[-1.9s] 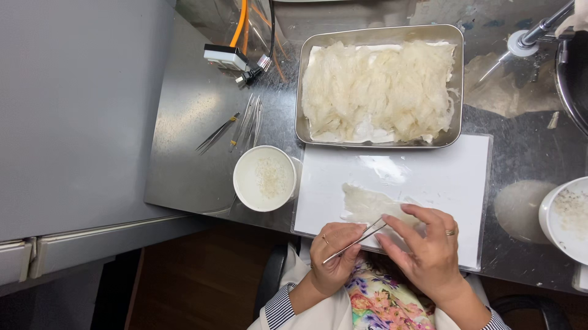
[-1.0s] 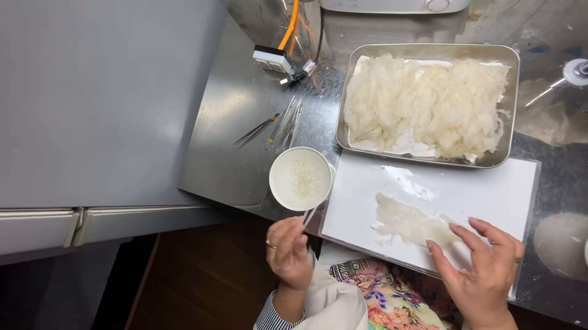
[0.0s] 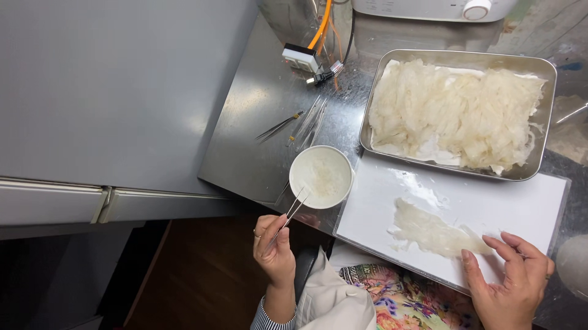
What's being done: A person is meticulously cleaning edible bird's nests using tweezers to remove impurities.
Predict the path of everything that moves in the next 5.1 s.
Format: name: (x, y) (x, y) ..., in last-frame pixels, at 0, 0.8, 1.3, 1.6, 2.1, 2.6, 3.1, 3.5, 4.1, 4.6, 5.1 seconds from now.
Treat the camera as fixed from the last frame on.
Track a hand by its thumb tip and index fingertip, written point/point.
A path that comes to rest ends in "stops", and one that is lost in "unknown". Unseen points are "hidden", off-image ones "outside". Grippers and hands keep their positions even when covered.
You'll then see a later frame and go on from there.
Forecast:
silver metal tweezers: (287, 221) (301, 221) (390, 254) (418, 264) (423, 262) (422, 261) (433, 268) (414, 263) (379, 254) (392, 256) (396, 255)
left hand: (284, 228)/(286, 219) (286, 223)/(293, 219) (394, 255)/(391, 254) (417, 272)/(426, 266) (421, 270)/(429, 263) (417, 267)/(426, 261) (426, 275)/(437, 270) (412, 266)/(420, 261) (378, 259)/(383, 251) (389, 263)/(398, 256) (392, 262)/(401, 255)
right hand: (467, 251)/(489, 239) (472, 259)/(493, 239) (468, 261)/(483, 238) (468, 261)/(478, 238) (473, 256)/(474, 243) (472, 248)/(470, 243) (473, 247)/(473, 242) (474, 251)/(473, 243) (445, 253)/(448, 243) (431, 256)/(431, 245) (431, 256)/(431, 245)

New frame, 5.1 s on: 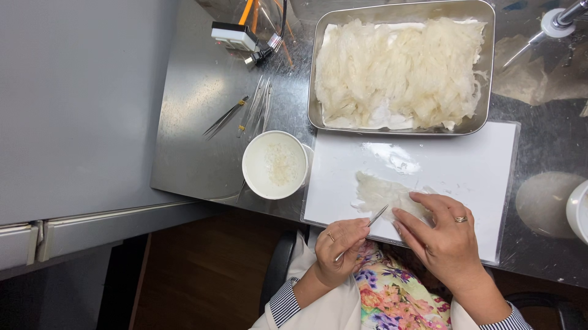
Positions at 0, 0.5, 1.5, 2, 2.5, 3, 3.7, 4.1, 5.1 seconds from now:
silver metal tweezers: (362, 231) (361, 232) (362, 232) (363, 231) (364, 232) (361, 232) (310, 220) (260, 226) (331, 219)
left hand: (359, 238)/(367, 230) (359, 238)/(367, 231) (359, 238)/(368, 231) (361, 237)/(368, 230) (362, 238)/(370, 230) (360, 238)/(367, 231) (303, 230)/(310, 221) (260, 226)/(262, 218) (333, 224)/(334, 216)
right hand: (398, 223)/(397, 213) (398, 223)/(397, 212) (394, 225)/(395, 210) (391, 226)/(395, 210) (391, 225)/(395, 211) (391, 228)/(395, 211) (404, 224)/(421, 201) (414, 226)/(431, 195) (375, 195)/(371, 185)

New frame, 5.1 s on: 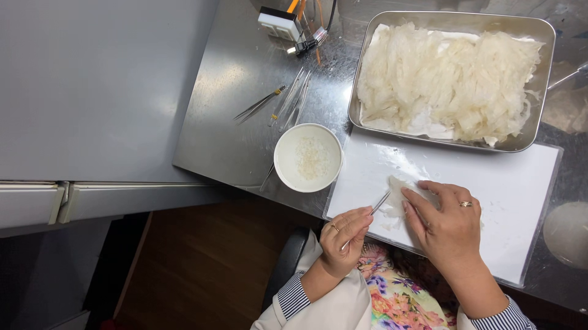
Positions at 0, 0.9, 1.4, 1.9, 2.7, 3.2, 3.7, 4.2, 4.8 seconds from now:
silver metal tweezers: (366, 220) (367, 220) (363, 218) (365, 219) (383, 222) (401, 227) (424, 237) (431, 241) (448, 241)
flat translucent piece of bird's nest: (402, 200) (402, 198) (403, 196) (405, 195) (433, 209) stops
left hand: (367, 225)/(370, 218) (367, 226)/(372, 216) (362, 225)/(366, 217) (363, 225)/(369, 219) (380, 227)/(389, 220) (387, 230)/(403, 224) (423, 243)/(431, 236) (433, 248)/(439, 241) (446, 244)/(455, 239)
right hand: (408, 202)/(406, 191) (397, 201)/(404, 192) (411, 194)/(409, 190) (415, 193)/(408, 187) (454, 233)/(469, 207) (456, 230)/(475, 207) (459, 232)/(479, 217) (470, 231)/(487, 222) (469, 229)/(476, 223)

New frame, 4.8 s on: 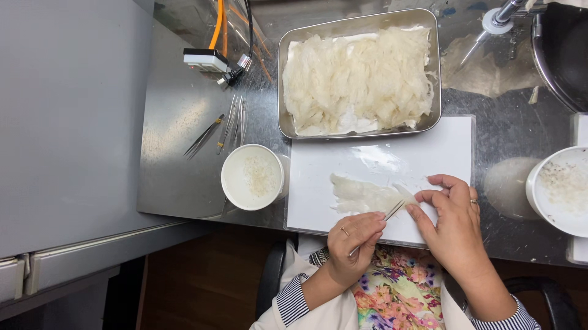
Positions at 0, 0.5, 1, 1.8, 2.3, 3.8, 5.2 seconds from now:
silver metal tweezers: (378, 226) (379, 231) (380, 231) (381, 233) (382, 232) (382, 234) (388, 234)
left hand: (377, 230)/(384, 223) (377, 237)/(383, 230) (379, 236)/(384, 229) (380, 237)/(386, 231) (383, 236)/(387, 230) (384, 237)/(388, 231) (389, 237)/(394, 233)

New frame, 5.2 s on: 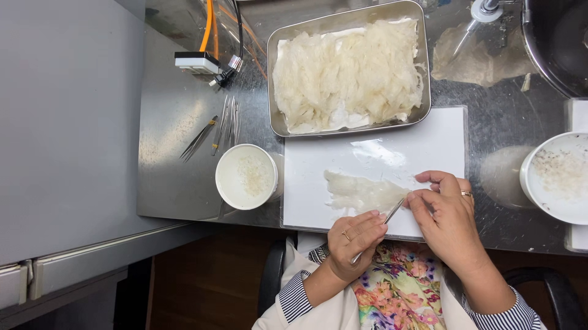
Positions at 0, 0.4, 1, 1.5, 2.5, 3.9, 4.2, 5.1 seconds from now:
silver metal tweezers: (379, 229) (377, 229) (377, 230) (376, 229) (324, 240) (357, 229) stops
left hand: (381, 232)/(385, 228) (379, 231)/(383, 226) (379, 232)/(383, 228) (377, 233)/(382, 227) (328, 243)/(330, 234) (356, 234)/(362, 224) stops
right hand: (411, 197)/(405, 205) (411, 197)/(404, 206) (411, 197)/(404, 206) (412, 198)/(405, 207) (407, 205)/(416, 184) (394, 202)/(396, 193) stops

